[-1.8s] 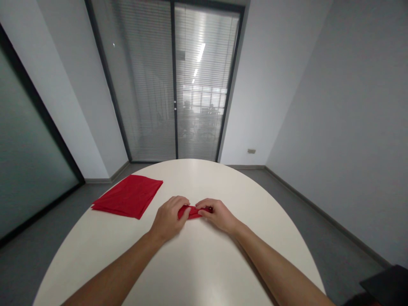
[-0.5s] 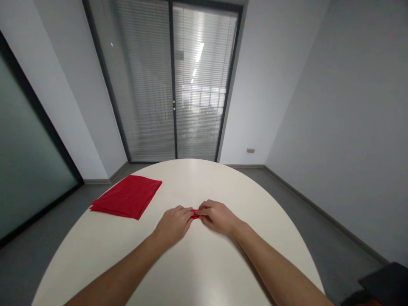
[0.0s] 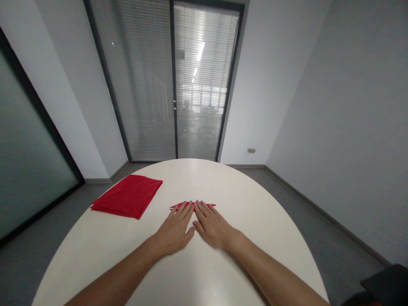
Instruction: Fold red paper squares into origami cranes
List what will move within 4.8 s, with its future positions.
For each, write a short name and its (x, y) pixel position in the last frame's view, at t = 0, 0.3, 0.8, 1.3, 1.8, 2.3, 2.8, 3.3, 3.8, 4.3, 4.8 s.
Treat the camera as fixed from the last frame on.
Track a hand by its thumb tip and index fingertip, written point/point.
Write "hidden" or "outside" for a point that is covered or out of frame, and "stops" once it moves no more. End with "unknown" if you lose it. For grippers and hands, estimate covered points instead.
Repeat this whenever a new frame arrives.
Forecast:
red folded paper crane: (194, 207) (195, 207) (194, 208) (192, 206) (197, 219) stops
left hand: (193, 226)/(195, 207) (193, 224)/(190, 206) (192, 224)/(193, 205) (183, 213)/(180, 197) (191, 222)/(199, 210) (190, 217)/(197, 205) (192, 223)/(198, 214) (190, 222)/(199, 213) (190, 223)/(198, 214) (189, 221)/(198, 219) (190, 223)/(198, 220)
right hand: (195, 222)/(194, 205) (195, 222)/(201, 204) (195, 219)/(193, 201) (195, 219)/(197, 205) (199, 216)/(194, 216) (199, 221)/(194, 205) (198, 227)/(195, 203) (205, 213)/(196, 206) (205, 220)/(198, 219) (206, 222)/(198, 222) (205, 224)/(197, 221)

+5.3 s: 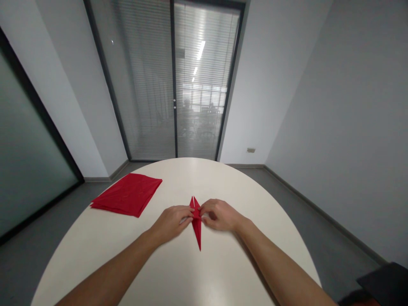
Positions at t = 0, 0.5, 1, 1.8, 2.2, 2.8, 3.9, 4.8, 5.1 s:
red folded paper crane: (196, 219) (196, 218) (197, 218) (196, 217) (195, 210) (195, 207) (197, 216) (197, 210) (194, 206)
left hand: (191, 218)/(196, 216) (191, 215)/(194, 211) (191, 215)/(197, 211) (187, 220)/(197, 212) (188, 211)/(194, 208) (189, 204)/(191, 200) (192, 205)/(192, 200) (192, 207)/(193, 205) (187, 204)/(186, 204)
right hand: (206, 219)/(199, 218) (203, 215)/(199, 207) (201, 214)/(197, 214) (201, 213)/(197, 213) (203, 213)/(196, 209) (198, 203)/(195, 201) (196, 212)/(196, 197) (196, 214)/(196, 204) (201, 208)/(202, 203)

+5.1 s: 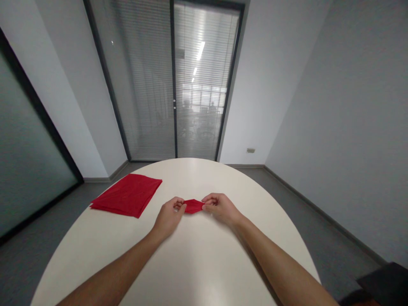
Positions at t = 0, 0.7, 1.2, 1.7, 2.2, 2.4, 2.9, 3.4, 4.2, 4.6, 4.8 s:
left hand: (186, 204)/(186, 204) (186, 211)/(187, 210) (187, 212)/(191, 205) (188, 213)/(191, 203) (188, 211)/(191, 202) (188, 208)/(191, 204) (192, 217)/(195, 218) (190, 213)/(193, 217) (187, 212)/(189, 201) stops
right hand: (201, 208)/(202, 203) (207, 206)/(203, 199) (199, 212)/(191, 206) (196, 216)/(194, 208) (197, 210)/(194, 208) (199, 209)/(194, 206) (206, 213)/(197, 214) (199, 214)/(198, 211) (199, 214)/(196, 203) (198, 214)/(196, 199) (198, 214)/(195, 199)

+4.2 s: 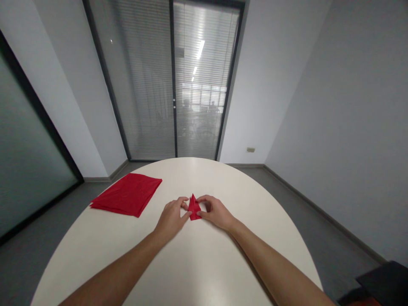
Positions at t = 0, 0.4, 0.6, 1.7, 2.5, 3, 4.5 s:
left hand: (187, 211)/(189, 200) (188, 209)/(191, 203) (188, 209)/(191, 200) (190, 214)/(192, 214) (187, 217)/(197, 213) (187, 215)/(196, 206) (189, 209)/(193, 206)
right hand: (200, 213)/(197, 202) (198, 213)/(196, 198) (198, 214)/(196, 198) (198, 220)/(194, 214) (197, 222)/(193, 211) (203, 210)/(195, 205) (199, 205)/(194, 204)

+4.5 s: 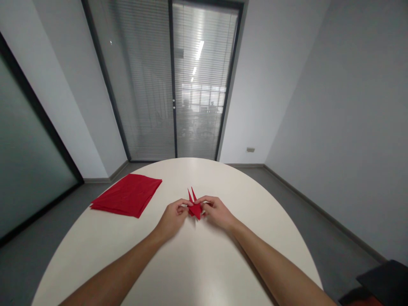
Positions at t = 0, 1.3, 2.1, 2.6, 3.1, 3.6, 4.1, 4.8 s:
right hand: (199, 205)/(194, 205) (197, 204)/(198, 201) (203, 195)/(201, 190) (204, 196)/(203, 197) (202, 200)/(200, 201) (201, 202)/(199, 201) stops

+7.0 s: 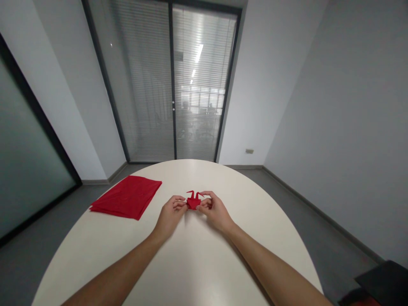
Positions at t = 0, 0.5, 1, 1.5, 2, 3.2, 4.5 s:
right hand: (198, 207)/(200, 195) (196, 208)/(197, 205) (195, 207)/(196, 204) (194, 208)/(198, 204) (200, 206)/(205, 184) (198, 205)/(195, 196) (193, 206)/(194, 206)

